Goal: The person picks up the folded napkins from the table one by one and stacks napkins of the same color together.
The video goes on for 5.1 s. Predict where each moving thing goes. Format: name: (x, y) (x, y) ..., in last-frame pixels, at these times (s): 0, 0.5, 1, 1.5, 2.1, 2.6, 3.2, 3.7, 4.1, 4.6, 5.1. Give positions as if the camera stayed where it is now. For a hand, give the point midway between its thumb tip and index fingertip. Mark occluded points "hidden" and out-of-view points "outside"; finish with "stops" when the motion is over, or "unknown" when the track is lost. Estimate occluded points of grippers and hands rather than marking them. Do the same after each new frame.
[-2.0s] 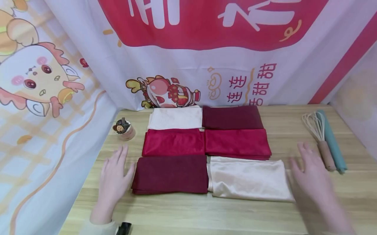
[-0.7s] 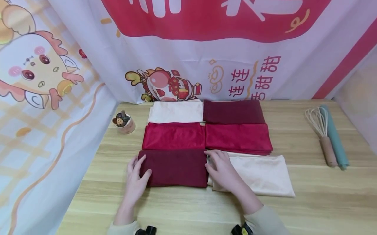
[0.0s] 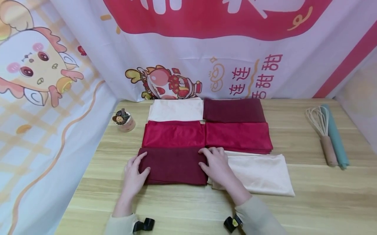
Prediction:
dark maroon folded napkin: (173, 166) (172, 167) (170, 167) (167, 167) (181, 152) (207, 127) (232, 105) (232, 109) stops
left hand: (146, 160) (145, 160) (143, 160) (142, 160) (152, 146) (177, 119) (204, 98) (205, 103) (206, 105) (202, 119) (201, 150)
right hand: (196, 158) (192, 160) (186, 157) (183, 155) (205, 140) (233, 114) (255, 97) (255, 100) (254, 104) (258, 120) (266, 147)

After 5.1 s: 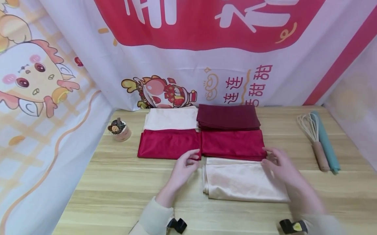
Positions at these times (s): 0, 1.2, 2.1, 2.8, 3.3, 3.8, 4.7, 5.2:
cream satin folded napkin: (244, 180) (243, 179) (238, 179) (218, 168) (188, 143) (168, 115) (170, 119) (171, 119)
left hand: (197, 157) (210, 174) (206, 173) (185, 161) (156, 138) (138, 113) (141, 107) (149, 112)
right hand: (260, 153) (262, 174) (256, 172) (239, 162) (211, 135) (187, 108) (185, 110) (190, 115)

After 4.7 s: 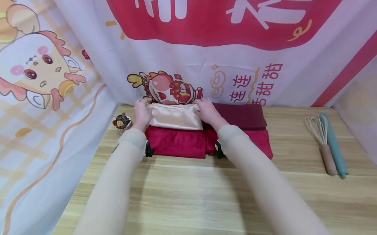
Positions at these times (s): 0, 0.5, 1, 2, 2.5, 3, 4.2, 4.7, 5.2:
red satin folded napkin: (176, 142) (176, 142) (176, 142) (176, 142) (174, 145) (169, 147) (171, 147) (199, 144) (235, 146)
left hand: (147, 104) (155, 109) (150, 133) (146, 141) (143, 146) (138, 151) (141, 149) (168, 145) (202, 144)
right hand: (191, 107) (196, 113) (197, 137) (195, 147) (194, 147) (191, 148) (195, 146) (224, 144) (259, 147)

